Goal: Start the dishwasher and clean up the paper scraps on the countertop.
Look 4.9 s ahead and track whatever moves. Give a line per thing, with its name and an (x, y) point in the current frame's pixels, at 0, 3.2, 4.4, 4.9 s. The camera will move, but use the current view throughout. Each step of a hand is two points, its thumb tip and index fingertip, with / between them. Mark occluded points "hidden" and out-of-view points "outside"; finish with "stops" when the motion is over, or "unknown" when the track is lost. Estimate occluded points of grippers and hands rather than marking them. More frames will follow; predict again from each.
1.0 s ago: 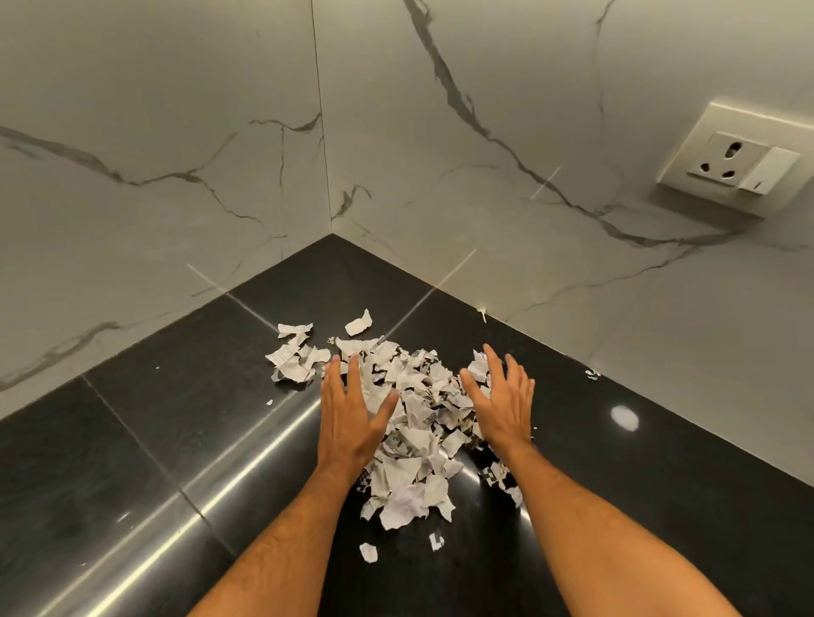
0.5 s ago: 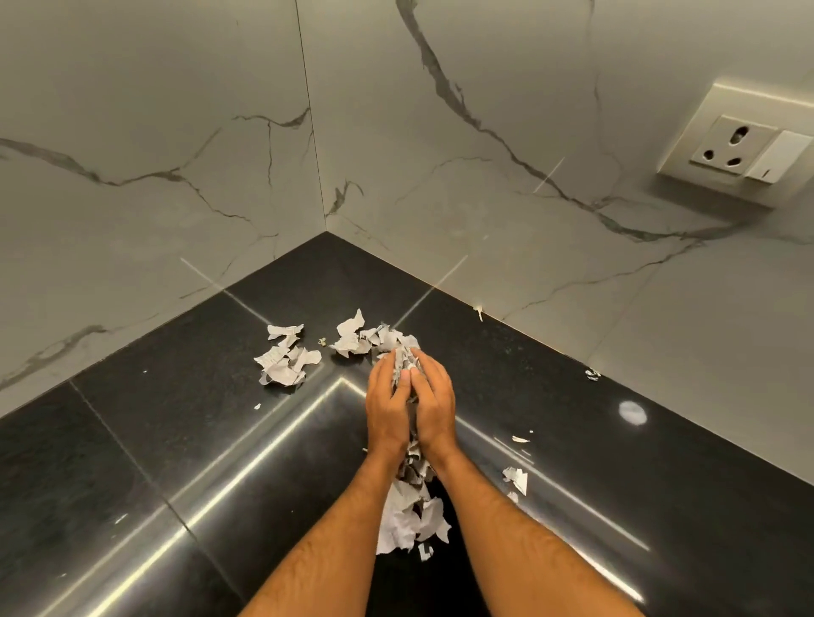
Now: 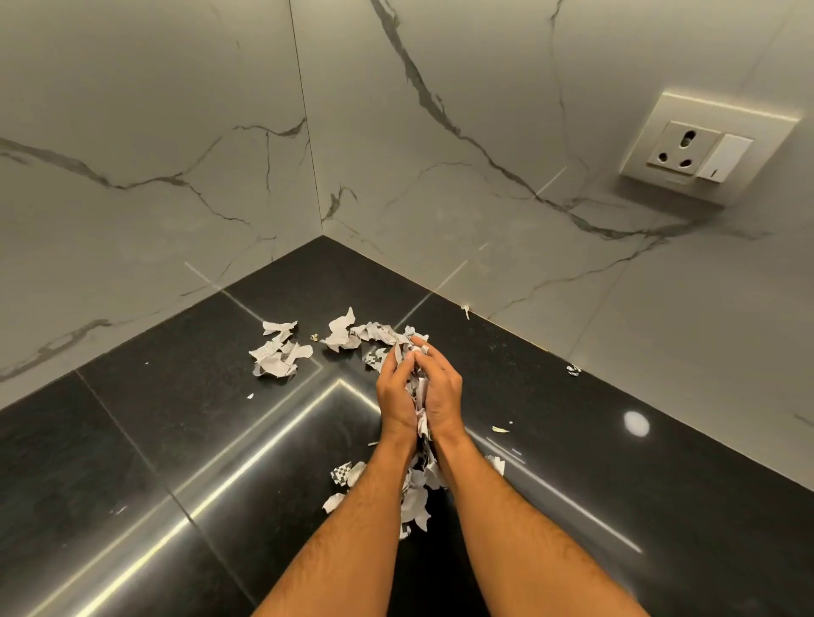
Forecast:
bunch of torn paper scraps: (417, 382) outside stops
left hand: (414, 358)/(420, 348) outside outside outside
right hand: (416, 356)/(410, 340) outside outside outside

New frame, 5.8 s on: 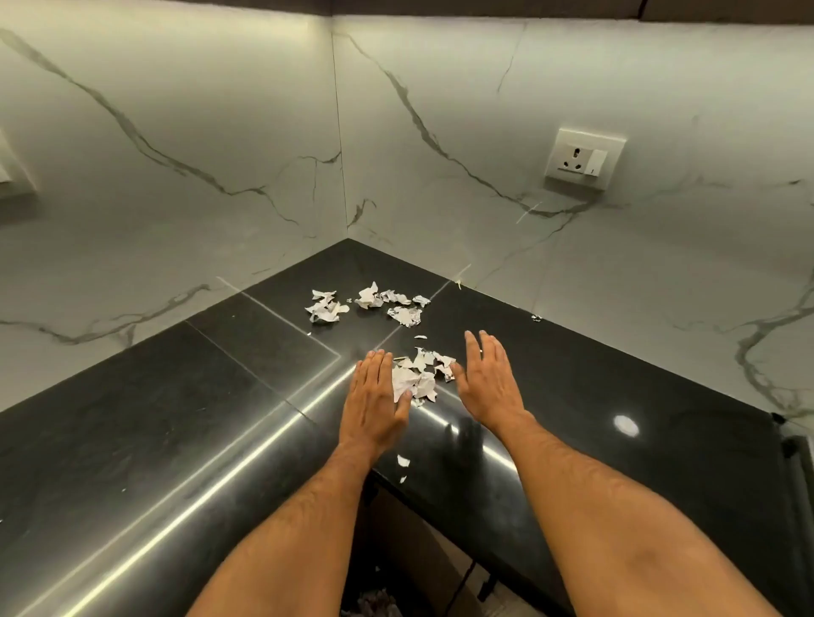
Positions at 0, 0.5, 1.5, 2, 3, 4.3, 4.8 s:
bunch of torn paper scraps: (418, 377) (418, 377) (378, 326) (380, 337) (385, 334) (389, 333) (398, 337)
left hand: (407, 390)/(386, 351) (424, 377)/(380, 353) (378, 320)/(350, 293) (340, 292)/(312, 274) (365, 293)/(348, 278) (384, 306)/(382, 302) unknown
right hand: (456, 362)/(472, 331) (463, 350)/(483, 339) (387, 306)/(409, 292) (362, 283)/(371, 273) (396, 293)/(403, 282) (391, 308)/(388, 303) unknown

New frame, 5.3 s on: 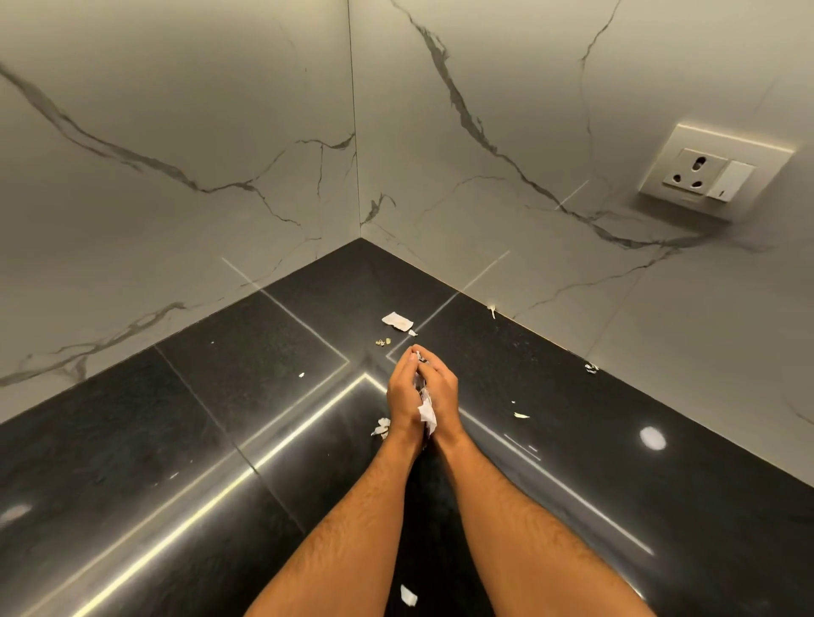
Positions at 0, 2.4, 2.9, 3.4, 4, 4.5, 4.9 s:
bunch of torn paper scraps: (425, 401) outside stops

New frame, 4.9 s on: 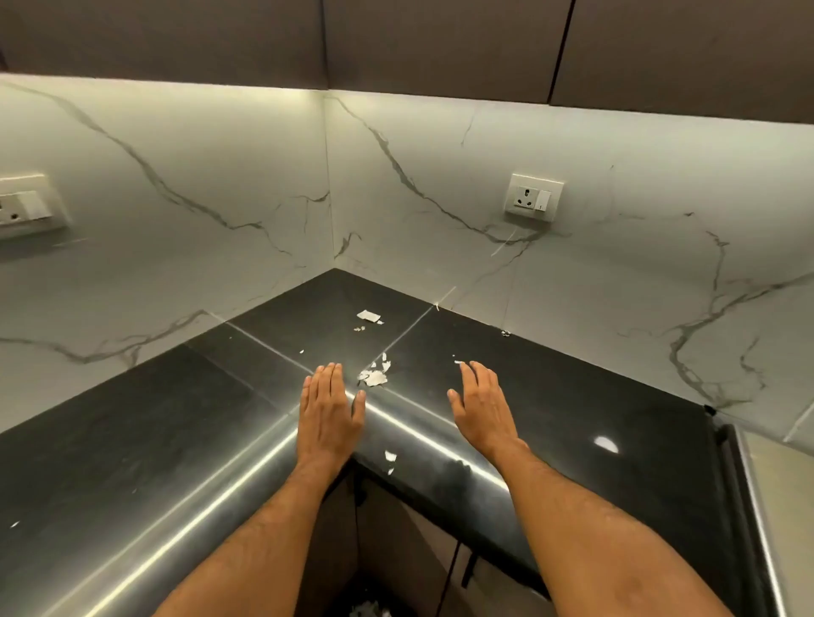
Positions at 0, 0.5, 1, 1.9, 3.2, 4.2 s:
left hand: (359, 394)/(334, 367) (383, 337)/(365, 320) (379, 319)/(365, 304) (376, 313)/(368, 303) (386, 377)/(386, 358) (383, 378)/(383, 359)
right hand: (453, 392)/(467, 365) (478, 336)/(490, 322) (479, 328)/(493, 331) (407, 308)/(421, 300) (384, 372)/(387, 360) (386, 371)/(387, 359)

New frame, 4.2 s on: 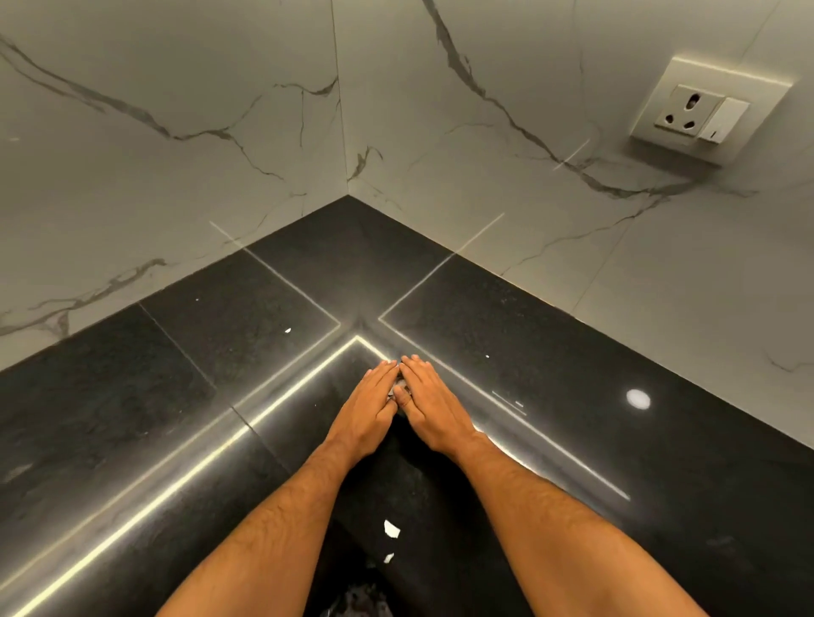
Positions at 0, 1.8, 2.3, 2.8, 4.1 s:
small bunch of paper scraps: (396, 392) (411, 470) (395, 498) outside outside
left hand: (393, 394)/(397, 361) (412, 452)/(394, 415) unknown
right hand: (398, 387)/(403, 360) (400, 433)/(394, 414) (405, 471)/(385, 450) outside/(348, 599) (374, 604)/(371, 601)

